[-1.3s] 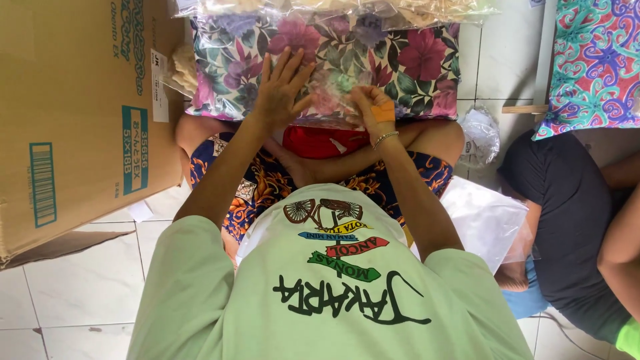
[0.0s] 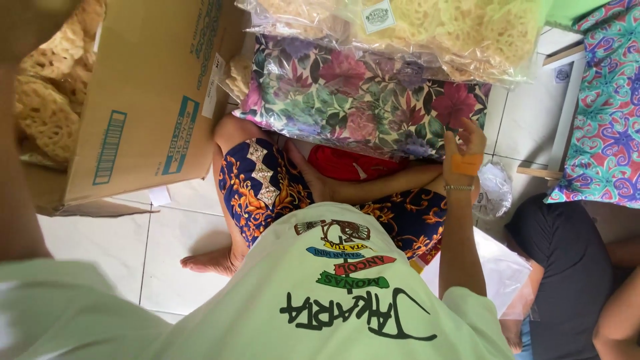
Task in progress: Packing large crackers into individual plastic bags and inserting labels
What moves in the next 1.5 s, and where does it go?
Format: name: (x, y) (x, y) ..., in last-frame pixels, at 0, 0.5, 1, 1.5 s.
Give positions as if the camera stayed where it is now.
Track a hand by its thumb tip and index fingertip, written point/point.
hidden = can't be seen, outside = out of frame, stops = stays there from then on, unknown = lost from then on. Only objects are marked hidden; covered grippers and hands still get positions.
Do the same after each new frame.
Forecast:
right hand: (447, 132)/(466, 119) (464, 161)/(478, 151) (434, 124)/(470, 93) (544, 140)/(555, 125)

